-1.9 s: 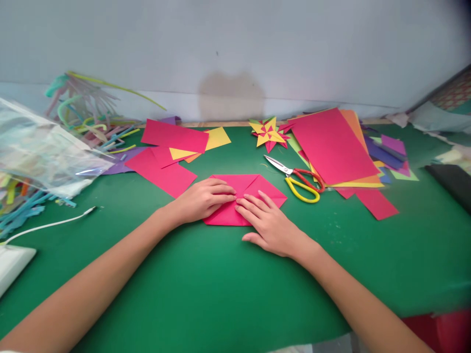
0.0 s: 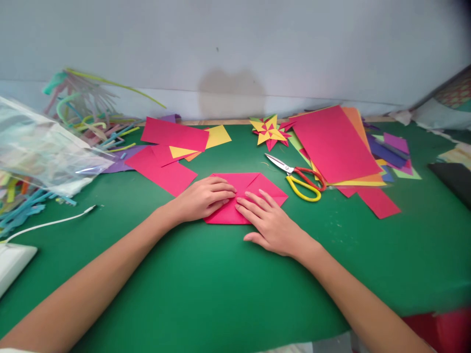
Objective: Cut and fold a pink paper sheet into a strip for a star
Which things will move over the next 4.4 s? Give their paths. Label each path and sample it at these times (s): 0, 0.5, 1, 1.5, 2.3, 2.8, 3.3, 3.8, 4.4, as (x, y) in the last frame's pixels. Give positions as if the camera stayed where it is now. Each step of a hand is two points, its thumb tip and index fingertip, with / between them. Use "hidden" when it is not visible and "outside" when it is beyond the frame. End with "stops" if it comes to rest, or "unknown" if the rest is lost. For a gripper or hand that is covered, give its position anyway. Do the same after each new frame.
right hand: (242, 239)/(235, 208) (242, 239)/(235, 208) (242, 239)/(235, 208) (242, 238)/(236, 209) (243, 237)/(237, 213) (243, 235)/(237, 212) (249, 249)/(240, 214) (264, 274)/(256, 229) (239, 249)/(233, 219)

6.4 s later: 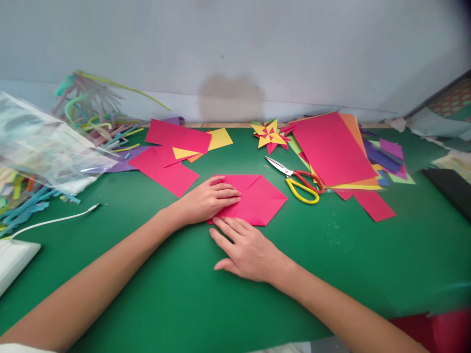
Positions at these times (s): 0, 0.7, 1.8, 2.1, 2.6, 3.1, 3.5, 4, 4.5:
right hand: (213, 272)/(212, 232) (212, 280)/(208, 236) (234, 275)/(225, 226) (246, 283)/(232, 235) (245, 263)/(236, 217) (270, 277)/(258, 233) (258, 264)/(248, 226) (244, 262)/(233, 223) (244, 251)/(234, 227)

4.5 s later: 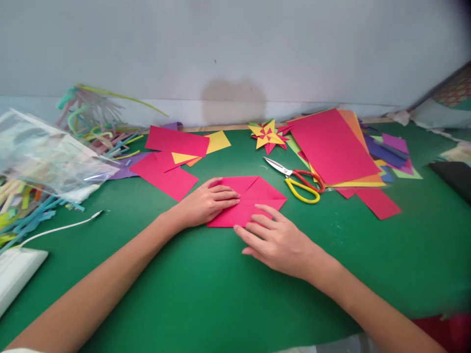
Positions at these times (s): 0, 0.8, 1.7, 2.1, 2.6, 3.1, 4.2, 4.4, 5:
right hand: (244, 254)/(234, 229) (232, 285)/(223, 249) (234, 253)/(232, 217) (234, 253)/(233, 218) (234, 252)/(233, 217) (232, 261)/(228, 223) (221, 256)/(214, 225) (220, 257)/(213, 227) (219, 264)/(216, 225)

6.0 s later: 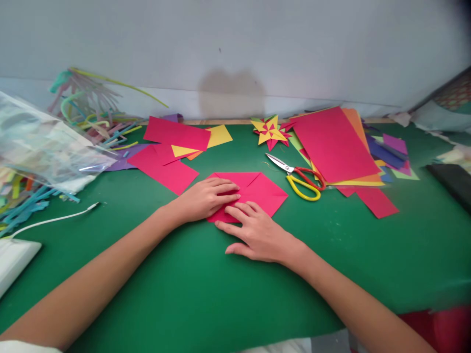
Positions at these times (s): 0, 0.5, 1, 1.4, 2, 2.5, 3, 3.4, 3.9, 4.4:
right hand: (224, 253)/(217, 224) (221, 253)/(215, 222) (225, 244)/(219, 221) (237, 239)/(228, 223) (254, 242)/(243, 227) (257, 242)/(246, 225) (269, 241)/(257, 229) (268, 238)/(256, 223) (282, 239)/(272, 229) (251, 236)/(240, 222)

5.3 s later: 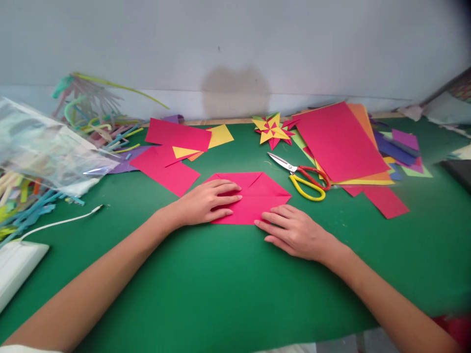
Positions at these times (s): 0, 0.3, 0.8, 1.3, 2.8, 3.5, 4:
folded pink paper sheet: (244, 198) (245, 198) (244, 198) (238, 189) (232, 198) (237, 199) (237, 199)
left hand: (231, 212)/(244, 199) (231, 213)/(243, 199) (232, 214)/(241, 197) (222, 184)/(230, 179) (224, 185)/(231, 173) (233, 195)/(237, 196) (237, 201)/(237, 196)
right hand: (266, 237)/(256, 223) (281, 239)/(269, 226) (284, 189)/(271, 185) (230, 232)/(223, 207) (254, 224)/(243, 207) (249, 219)/(246, 214) (251, 224)/(238, 213)

